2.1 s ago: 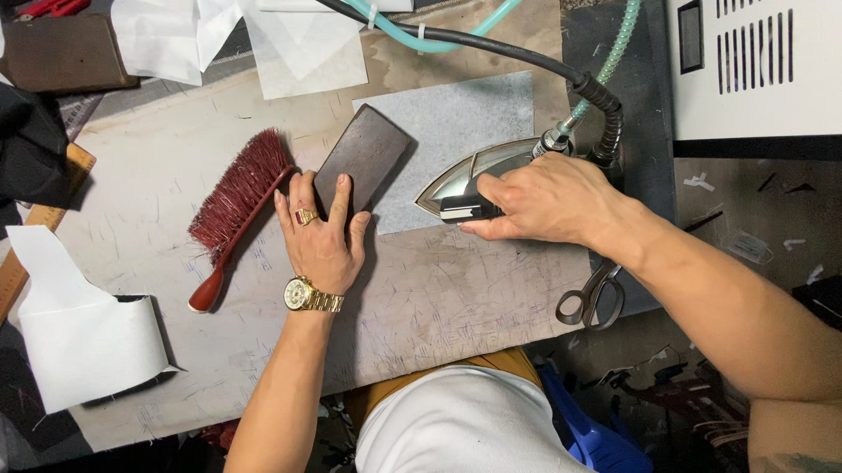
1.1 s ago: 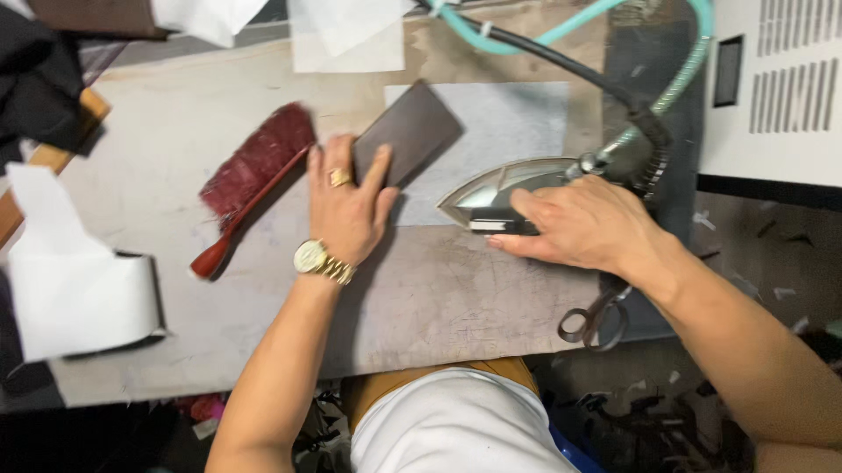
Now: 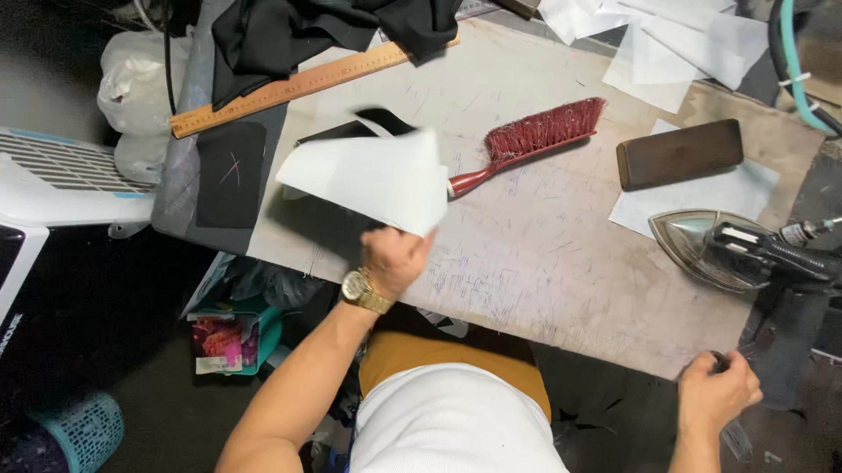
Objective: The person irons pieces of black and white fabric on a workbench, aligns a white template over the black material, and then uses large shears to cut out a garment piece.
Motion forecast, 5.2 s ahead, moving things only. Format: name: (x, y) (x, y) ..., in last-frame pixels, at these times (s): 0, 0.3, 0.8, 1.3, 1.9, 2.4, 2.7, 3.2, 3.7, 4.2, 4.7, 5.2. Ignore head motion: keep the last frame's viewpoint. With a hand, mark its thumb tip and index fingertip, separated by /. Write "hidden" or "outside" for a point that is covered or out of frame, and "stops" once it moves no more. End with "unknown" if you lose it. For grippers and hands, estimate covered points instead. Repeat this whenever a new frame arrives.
black fabric piece with white backing: (368, 175) (414, 182) (456, 204) (456, 204) (487, 201) (407, 139) (416, 142) (428, 197) (393, 238) (397, 244) (395, 252) (393, 252)
large tailor's shears: (737, 355) (729, 346) (741, 365) (743, 314) (627, 252) (534, 236) (564, 148) (582, 216) (592, 340) (562, 342) (555, 338) (552, 338)
left hand: (433, 231)/(418, 242) (516, 238)/(504, 230) (430, 138)/(402, 128) (465, 220)/(450, 202) (360, 178)/(316, 178) (295, 107)/(252, 74) (477, 232)/(471, 205) (493, 307)/(485, 307) (487, 281)/(480, 263) (489, 271)/(498, 271) stops
right hand: (708, 351)/(721, 349) (706, 364)/(726, 361) (719, 399)/(731, 409) (700, 362)/(713, 345) (618, 302)/(633, 281) (535, 277)/(549, 263) (549, 206)/(577, 188) (591, 269)/(591, 258) (621, 370)/(618, 381) (574, 374)/(572, 381) (551, 374)/(547, 366) (547, 374)/(549, 375)

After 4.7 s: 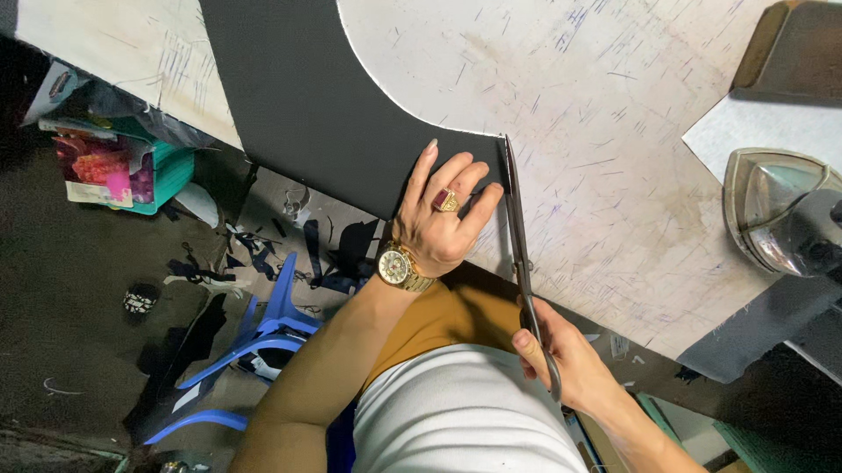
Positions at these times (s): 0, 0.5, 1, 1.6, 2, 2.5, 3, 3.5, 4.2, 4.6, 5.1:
black fabric piece with white backing: (313, 108) (310, 106) (302, 94) (320, 121) (342, 150) (345, 153) (347, 153) (351, 149) (353, 142) (344, 138) (332, 135)
large tailor's shears: (524, 269) (521, 269) (579, 265) (653, 196) (653, 159) (646, 160) (639, 159) (614, 163) (587, 170) (583, 177) (563, 178)
left hand: (477, 190)/(493, 188) (478, 189)/(492, 189) (389, 191)/(376, 185) (446, 190)/(460, 177) (451, 195)/(454, 178) (451, 196)/(454, 178) (451, 195)/(454, 176) (449, 197)/(453, 175) (515, 181)/(476, 163) (472, 172)/(478, 177) (466, 204)/(475, 200)
right hand: (514, 334)/(508, 311) (510, 334)/(507, 324) (565, 337)/(550, 309) (709, 263)/(686, 226) (709, 219)/(687, 174) (696, 231)/(708, 198) (694, 236)/(703, 201) (660, 238)/(646, 195) (622, 249)/(619, 206) (621, 259)/(612, 223) (592, 265)/(609, 233)

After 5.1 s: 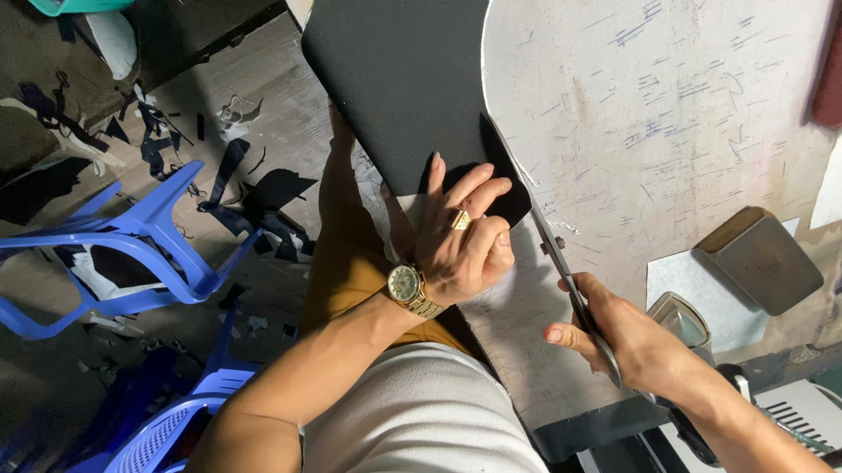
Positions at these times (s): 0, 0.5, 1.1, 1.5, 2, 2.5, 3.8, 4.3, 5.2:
black fabric piece with white backing: (405, 89) (400, 71) (398, 59) (396, 50) (393, 39) outside outside outside outside
large tailor's shears: (555, 250) (538, 256) (520, 249) (507, 244) (494, 233) (483, 238) (453, 200) (445, 195) (426, 156)
left hand: (499, 232)/(500, 231) (464, 235)/(470, 227) (446, 238)/(451, 230) (432, 239)/(438, 230) (409, 221)/(417, 215) (462, 138)/(457, 78) (436, 84)/(427, 94) (428, 72)/(419, 88) outside/(441, 7)
right hand: (546, 335)/(564, 313) (532, 339)/(533, 309) (503, 328)/(514, 312) (478, 318)/(496, 297) (462, 311)/(479, 288) (451, 302)/(460, 296) (415, 275)/(422, 251) (390, 254)/(412, 247) (358, 205)/(376, 215)

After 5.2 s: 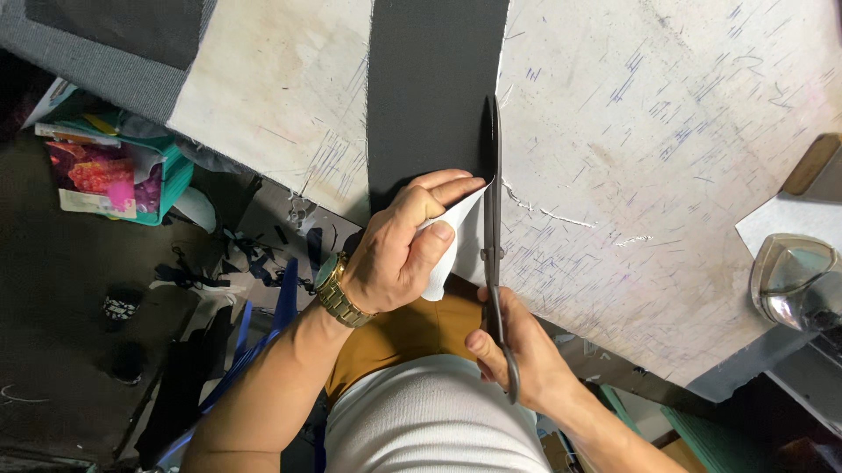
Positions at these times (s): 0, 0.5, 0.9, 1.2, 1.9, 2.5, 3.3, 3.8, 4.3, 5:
black fabric piece with white backing: (432, 105) (435, 64) outside outside outside outside outside (474, 72) (488, 43) (477, 34)
large tailor's shears: (493, 252) (482, 255) (555, 280) (533, 291) (474, 234) (465, 219) (471, 180) (541, 278) (478, 272) (465, 235)
left hand: (442, 226)/(467, 188) (427, 191)/(426, 190) (475, 205)/(467, 173) (474, 195)/(460, 152) (458, 173)/(459, 164) (464, 170)/(461, 161) (456, 167)/(454, 155) (464, 220)/(450, 234) (465, 238)/(454, 228) (461, 230)/(449, 218)
right hand: (470, 337)/(474, 305) (467, 336)/(459, 318) (538, 347)/(526, 340) (529, 366)/(507, 344) (453, 317)/(446, 284) (432, 296)/(432, 283) (435, 261)/(431, 235) (529, 349)/(511, 324) (483, 352)/(450, 333) (436, 313)/(420, 277)

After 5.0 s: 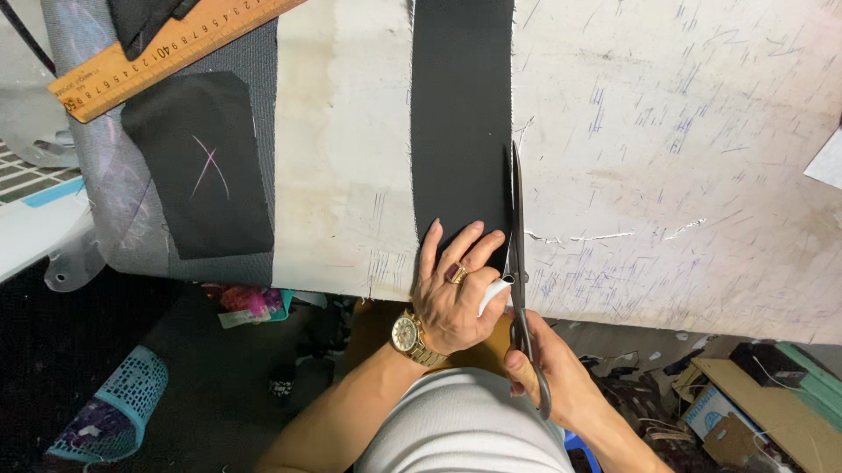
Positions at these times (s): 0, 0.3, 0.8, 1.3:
large tailor's shears: (520, 276) (517, 268) (516, 260) (517, 222)
left hand: (506, 287)/(494, 277) (504, 288)/(495, 276) (500, 287)/(491, 275) (490, 294)/(486, 274)
right hand: (512, 358)/(495, 319) (503, 350)/(490, 320) (501, 344)/(491, 330) (499, 311)/(489, 286)

